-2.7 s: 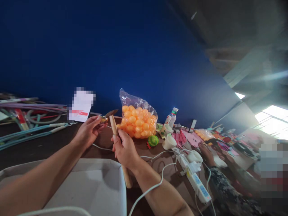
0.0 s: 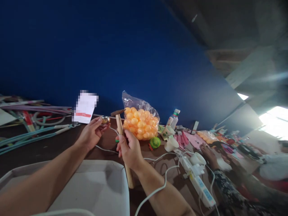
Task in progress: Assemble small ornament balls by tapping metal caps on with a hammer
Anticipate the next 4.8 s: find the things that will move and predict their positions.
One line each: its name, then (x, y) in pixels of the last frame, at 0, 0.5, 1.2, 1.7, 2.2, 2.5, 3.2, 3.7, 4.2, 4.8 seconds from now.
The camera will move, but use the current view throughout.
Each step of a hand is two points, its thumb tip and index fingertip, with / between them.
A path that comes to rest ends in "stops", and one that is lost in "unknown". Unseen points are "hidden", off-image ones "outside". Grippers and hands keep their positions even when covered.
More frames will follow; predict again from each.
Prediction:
wooden-handled hammer: (123, 140) (118, 142) (118, 142) (85, 175) outside (55, 205) stops
left hand: (104, 118)/(104, 118) (104, 119)/(104, 118) (102, 119)/(102, 119) (97, 119)/(100, 118) (99, 119)/(103, 119) (101, 120)/(104, 120) (103, 120)/(105, 121) (104, 121)/(105, 122) stops
right hand: (119, 135)/(116, 137) (115, 140)/(113, 134) (115, 140)/(112, 139) (88, 193)/(89, 183) outside/(95, 215) (123, 140)/(120, 140) (123, 141)/(123, 141) (125, 142)/(124, 142) stops

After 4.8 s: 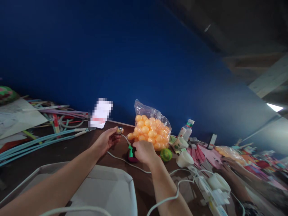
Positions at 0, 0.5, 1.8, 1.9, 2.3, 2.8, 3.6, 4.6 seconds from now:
small metal pin: hidden hidden hidden (137, 140) (129, 137) (125, 136) stops
left hand: (117, 129)/(119, 129) (117, 129)/(119, 130) (117, 129)/(119, 130) (117, 129)/(119, 130) (116, 128)/(118, 129) (116, 129)/(120, 129) (119, 130)/(122, 130) (122, 132)/(124, 131)
right hand: (136, 151)/(133, 150) (137, 150)/(135, 150) (138, 149)/(137, 149) (138, 143)/(136, 143) (131, 136)/(133, 134) (130, 135)/(130, 134) (126, 137)/(129, 135) (126, 136)/(127, 135)

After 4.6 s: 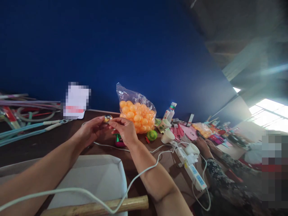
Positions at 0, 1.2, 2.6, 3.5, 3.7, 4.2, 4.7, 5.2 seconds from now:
right hand: (108, 122)/(110, 122) (114, 120)/(114, 123) (111, 122)/(114, 121) stops

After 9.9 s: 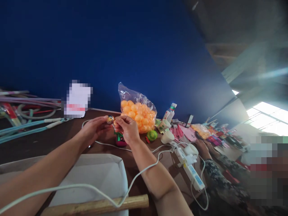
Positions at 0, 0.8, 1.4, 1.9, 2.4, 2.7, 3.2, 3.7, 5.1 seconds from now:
right hand: (116, 118)/(117, 119) (115, 121)/(116, 121) (116, 122)/(117, 122) (115, 122)/(116, 123) (114, 121)/(116, 123) (114, 122)/(116, 124) stops

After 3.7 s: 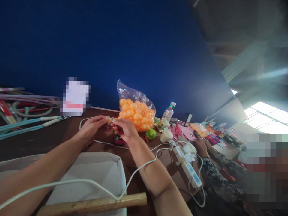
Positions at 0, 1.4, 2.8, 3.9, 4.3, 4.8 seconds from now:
right hand: (112, 120)/(114, 122) (111, 121)/(115, 122) (111, 119)/(116, 120) (112, 120)/(113, 120) (115, 119)/(113, 116) (116, 121)/(112, 115)

